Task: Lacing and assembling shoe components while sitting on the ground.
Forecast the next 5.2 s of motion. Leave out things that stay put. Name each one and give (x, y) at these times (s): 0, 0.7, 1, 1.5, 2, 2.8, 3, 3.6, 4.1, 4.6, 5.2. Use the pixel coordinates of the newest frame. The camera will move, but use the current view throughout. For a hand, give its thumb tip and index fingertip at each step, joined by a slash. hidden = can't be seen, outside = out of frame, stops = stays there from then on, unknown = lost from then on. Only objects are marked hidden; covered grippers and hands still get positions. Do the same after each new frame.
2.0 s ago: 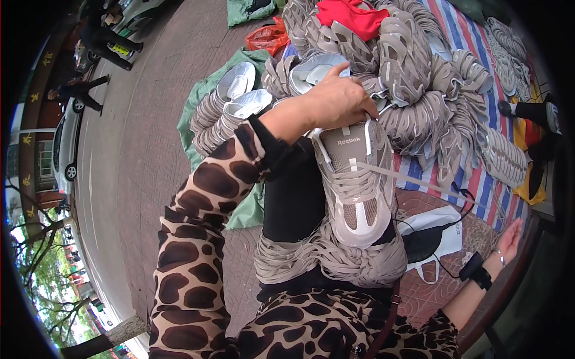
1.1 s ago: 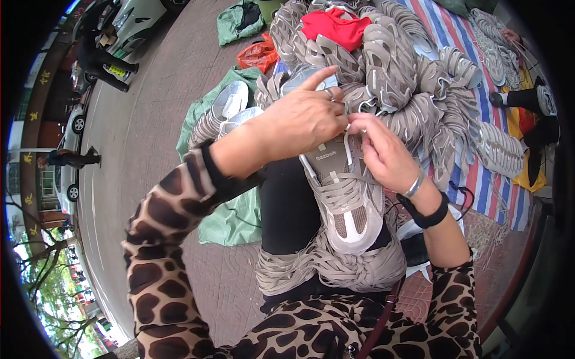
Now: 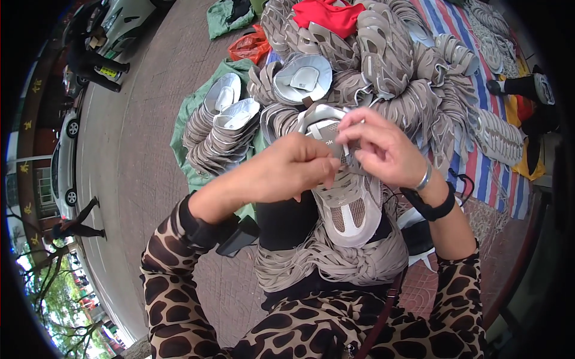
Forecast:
taupe Reebok shoe upper: (347, 188) (336, 173) (336, 173) (336, 173) (337, 181) (342, 179) (342, 179) (344, 178) (341, 176) (341, 176) (363, 175)
flat taupe shoelace: (344, 178) (338, 178) (338, 181) (338, 182) (342, 182) (345, 181) (344, 181) (343, 178) (345, 174) (318, 162) (332, 124)
left hand: (337, 166)/(325, 180) (234, 203)/(237, 212) (242, 208)/(246, 215) (352, 235)/(333, 228) (326, 168)/(323, 163) (328, 167)/(321, 163) (328, 168)/(322, 163) (324, 168)/(319, 161) (197, 209)/(194, 207) (190, 212)/(196, 211) (200, 131)/(204, 128)
right hand: (362, 154)/(342, 132) (435, 135)/(399, 118) (484, 138)/(464, 116) (360, 223)/(356, 213) (353, 157)/(355, 155) (349, 153)/(353, 149) (351, 157)/(352, 152) (346, 159)/(338, 149) (384, 181)/(387, 180) (440, 174)/(438, 169) (373, 134)/(370, 126)

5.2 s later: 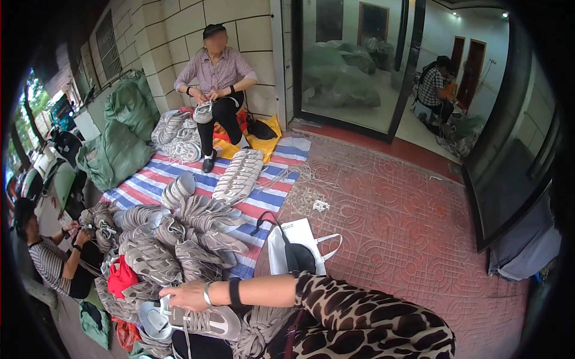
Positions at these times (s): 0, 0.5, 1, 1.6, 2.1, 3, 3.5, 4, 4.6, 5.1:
taupe Reebok shoe upper: (202, 320) (199, 321) (208, 315) (218, 319) (221, 318) (229, 317) (231, 318) (233, 319) (235, 319) (238, 314)
flat taupe shoelace: (196, 320) (192, 319) (215, 310) (234, 310) (200, 329) stops
left hand: outside outside outside outside (203, 344)/(201, 350) (195, 340)/(207, 335) (190, 340)/(210, 337) (196, 346)/(206, 337) (200, 345)/(208, 335) (179, 337)/(178, 339)
right hand: (180, 307)/(175, 306) (182, 311)/(175, 307) (189, 309)/(181, 305) (198, 312)/(193, 311) (194, 312)/(188, 309) (196, 313)/(194, 310) (195, 315)/(193, 313) (194, 314)/(193, 313) (194, 316)/(188, 315) (193, 313)/(184, 311)

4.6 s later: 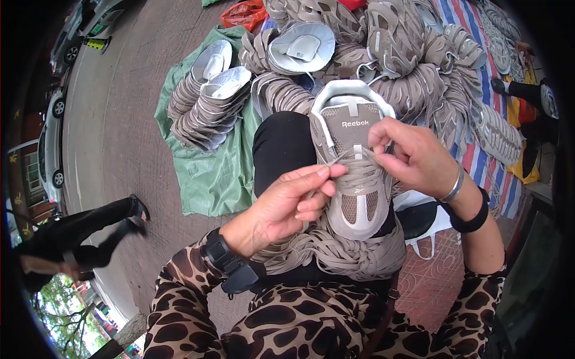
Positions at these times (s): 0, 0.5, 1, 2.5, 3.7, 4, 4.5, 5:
taupe Reebok shoe upper: (354, 162) (359, 160) (360, 164) (380, 154) (370, 154) (375, 155) (370, 160) (362, 166)
flat taupe shoelace: (358, 166) (359, 160) (355, 166) (376, 158) (361, 159) (362, 160) (361, 163) (361, 170)
left hand: (321, 165)/(344, 173) (322, 121)/(316, 118) (315, 148)/(305, 150) (177, 195)/(177, 186) (321, 155)/(317, 155) (327, 156)/(322, 155) (327, 150)/(327, 135) (333, 155)/(334, 148)
right hand: (383, 158)/(382, 148) (381, 145)/(382, 130) (377, 147)/(380, 143) (517, 199)/(516, 193) (398, 137)/(404, 137) (402, 144)/(403, 139) (402, 137)/(395, 116) (385, 150)/(400, 145)

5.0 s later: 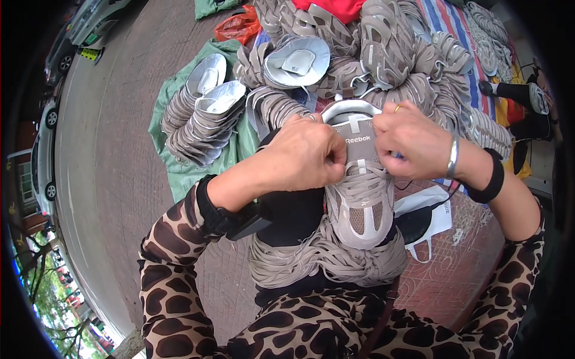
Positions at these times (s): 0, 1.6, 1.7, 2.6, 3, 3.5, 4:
flat taupe shoelace: (363, 182) (362, 171) (361, 171) (364, 172) (365, 170) (380, 179) (358, 167)
left hand: (336, 169)/(336, 162) (319, 170)/(307, 169) (317, 164)/(305, 165) (342, 116)/(333, 107) (374, 71)/(381, 101) (242, 7)/outside (147, 177)/(147, 165)
right hand: (385, 162)/(398, 157) (377, 28)/(362, 44) (377, 27)/(362, 44) outside outside (502, 80)/(502, 111) (526, 180)/(526, 172)

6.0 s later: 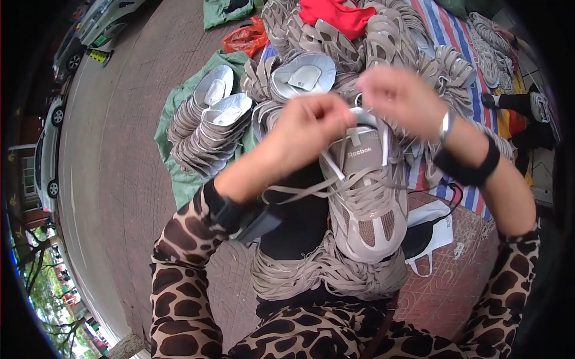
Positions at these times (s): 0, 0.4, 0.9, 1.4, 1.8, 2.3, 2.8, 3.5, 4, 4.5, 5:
flat taupe shoelace: (364, 190) (364, 189) (369, 189) (366, 187) (365, 188) (364, 184) (351, 189) (357, 195) (355, 192) (353, 188) (371, 189)
left hand: (354, 132)/(351, 136) (337, 14)/(348, 23) (348, 26)/(365, 37) (264, 172)/(283, 173) (263, 155)/(278, 155) (201, 149)/(218, 141) (316, 172)/(319, 173) (336, 175)/(329, 175) (347, 159)/(341, 160) (317, 97)/(323, 88) (372, 167)/(378, 152)
right hand: (374, 108)/(382, 114) (347, 43)/(337, 55) outside (418, 145)/(420, 146) (400, 155)/(409, 153) (397, 157)/(405, 154) (374, 173)/(373, 163) (369, 186)/(371, 183) (372, 193)/(375, 189) (381, 209)/(378, 206) (402, 166)/(406, 167)

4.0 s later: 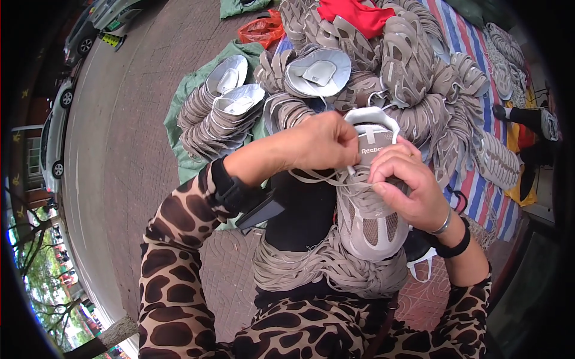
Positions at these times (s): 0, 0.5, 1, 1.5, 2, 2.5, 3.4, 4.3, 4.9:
taupe Reebok shoe upper: (372, 187) (368, 183) (376, 187) (373, 184) (373, 184) (375, 191) (368, 140) (348, 150) hidden
flat taupe shoelace: (361, 188) (359, 185) (378, 187) (375, 183) (380, 187) (376, 179) (372, 139) (343, 145) hidden
unlaced taupe shoe upper stack: hidden hidden hidden hidden hidden hidden (361, 180) (492, 123) (370, 186)
left hand: (355, 154)/(349, 155) (328, 91)/(334, 82) (380, 165)/(387, 150) (316, 95)/(320, 93) (351, 192)/(357, 156) (351, 185)/(355, 176) (350, 197)/(352, 151) (331, 216)/(342, 194) (376, 229)/(403, 198)
right hand: (379, 190)/(382, 187) (386, 208)/(383, 204) (410, 166)/(414, 167) (428, 173)/(414, 157) (416, 187)/(416, 174) (403, 187)/(408, 177) (381, 198)/(380, 183) (471, 158)/(474, 144) (396, 185)/(395, 191)

